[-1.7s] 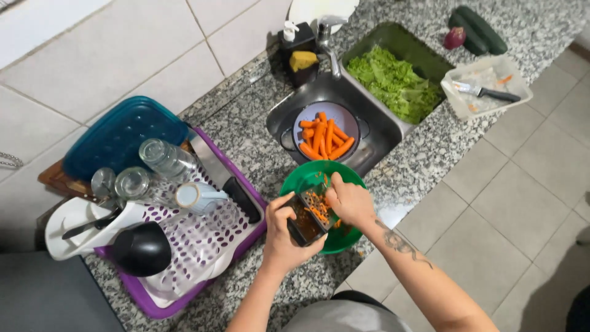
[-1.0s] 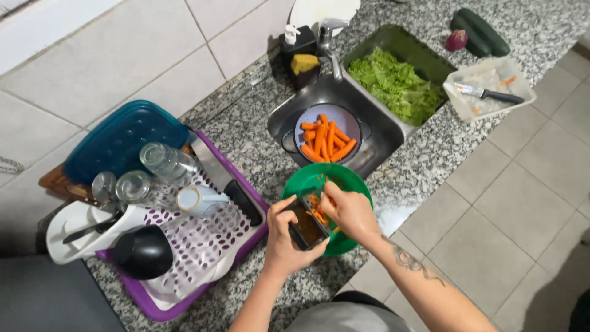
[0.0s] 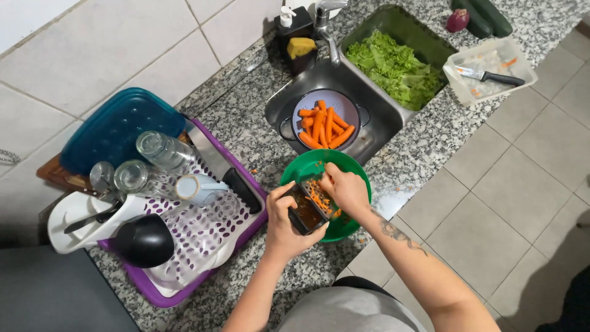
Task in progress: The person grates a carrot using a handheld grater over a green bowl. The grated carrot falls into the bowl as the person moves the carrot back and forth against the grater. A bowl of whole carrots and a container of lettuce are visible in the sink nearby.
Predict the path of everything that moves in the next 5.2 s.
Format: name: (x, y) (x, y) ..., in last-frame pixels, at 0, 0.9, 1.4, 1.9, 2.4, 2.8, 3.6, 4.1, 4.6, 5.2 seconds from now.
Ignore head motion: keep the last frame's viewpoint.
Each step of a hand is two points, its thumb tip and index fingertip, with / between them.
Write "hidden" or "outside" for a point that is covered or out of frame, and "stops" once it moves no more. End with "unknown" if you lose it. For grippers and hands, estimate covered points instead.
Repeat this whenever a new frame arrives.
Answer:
short carrot stub: (323, 185) (327, 186) (317, 199) (326, 193) (320, 195) (327, 190) (320, 193) (330, 193) (325, 192) (326, 190)

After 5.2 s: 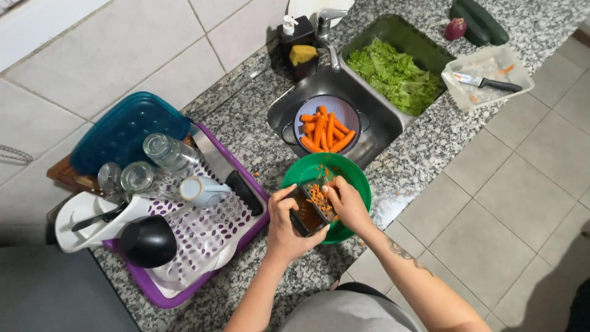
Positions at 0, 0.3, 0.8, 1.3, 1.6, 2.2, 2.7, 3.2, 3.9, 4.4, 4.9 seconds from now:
short carrot stub: (325, 192) (327, 192) (328, 196) (324, 189) (328, 191) (322, 190) (319, 192) (324, 188) (314, 203) (322, 194) (331, 194)
right hand: (323, 192)/(325, 192) (323, 190)/(326, 192) (326, 195)/(326, 193) (322, 186)/(333, 197) (324, 185)/(338, 196) (321, 188)/(336, 201) (321, 183)/(336, 203) (319, 181)/(335, 199) (317, 188)/(331, 207) (321, 190)/(326, 195) (332, 198)/(327, 189)

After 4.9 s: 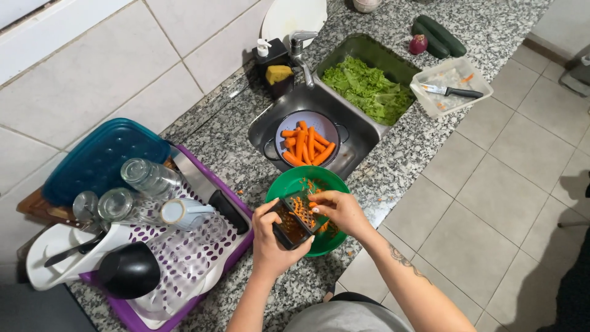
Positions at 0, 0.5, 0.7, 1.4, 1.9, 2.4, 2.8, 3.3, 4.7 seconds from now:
right hand: (313, 208)/(309, 199) (314, 205)/(320, 209) (312, 207)/(318, 211) (310, 205)/(320, 212) (312, 203)/(321, 210) (307, 206)/(316, 212) (312, 201)/(320, 207) (306, 204)/(316, 210) (308, 204)/(317, 210)

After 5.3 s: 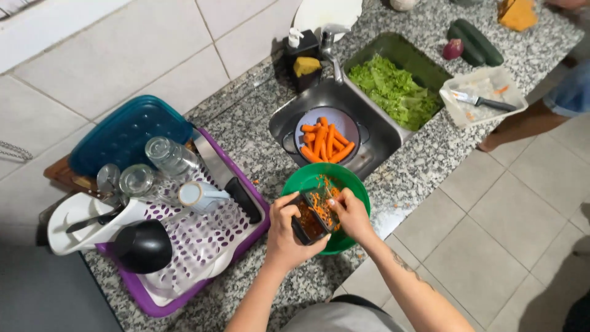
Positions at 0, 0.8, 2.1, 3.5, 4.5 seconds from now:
right hand: (328, 201)/(334, 203) (330, 198)/(338, 205) (327, 201)/(333, 206) (345, 199)/(339, 199) (320, 208)/(315, 205)

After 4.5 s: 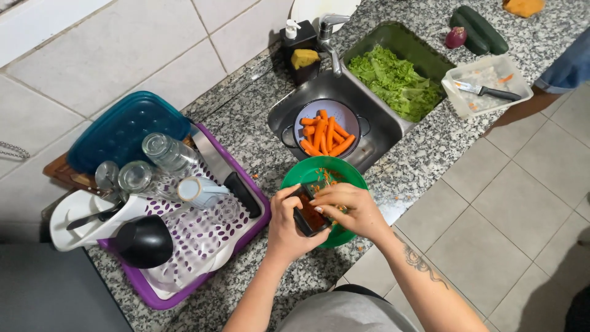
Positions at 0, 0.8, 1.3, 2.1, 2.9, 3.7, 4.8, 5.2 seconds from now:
peeled carrot: hidden hidden hidden hidden (337, 114) (336, 197) (325, 201) (326, 189)
right hand: (319, 204)/(313, 201) (332, 213)/(319, 201) (359, 218)/(337, 200) (347, 182)/(330, 174) (327, 121)/(339, 119) (344, 191)/(353, 200) (334, 188)/(344, 199) (328, 181)/(339, 196)

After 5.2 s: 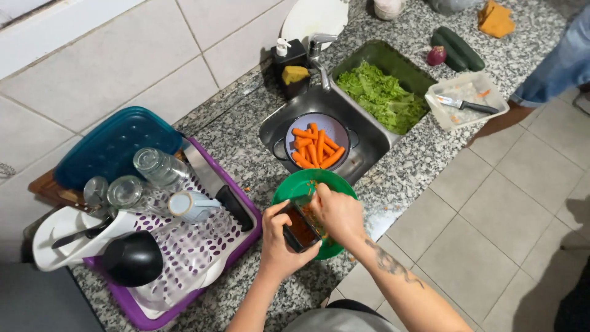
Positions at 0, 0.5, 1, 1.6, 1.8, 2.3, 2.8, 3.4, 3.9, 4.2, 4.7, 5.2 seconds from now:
box grater with black handle: (301, 222) (299, 227) (303, 224) (297, 229) (298, 227) (291, 232) (292, 234) (296, 225) (300, 226) (299, 228) stops
peeled carrot: (314, 205) (321, 215) (326, 208) (309, 222) (320, 210) (316, 214) (307, 224) (307, 212) (319, 201) (315, 202) (311, 215) (313, 213)
left hand: (318, 247)/(291, 227) (318, 247)/(288, 227) (318, 246)/(290, 225) (315, 248)/(283, 229) (315, 249)/(284, 228) (309, 249)/(280, 231) (312, 247)/(283, 232) (314, 246)/(285, 230) (313, 246)/(284, 229) (314, 247)/(284, 232) stops
right hand: (316, 197)/(327, 211) (323, 207)/(331, 218) (328, 205)/(331, 215) (315, 213)/(324, 221) (319, 208)/(328, 216) (319, 210)/(328, 217) (313, 207)/(322, 214) (312, 201)/(319, 207) (317, 195)/(325, 202) (313, 198)/(320, 203) (311, 208)/(318, 212) (315, 210)/(318, 209)

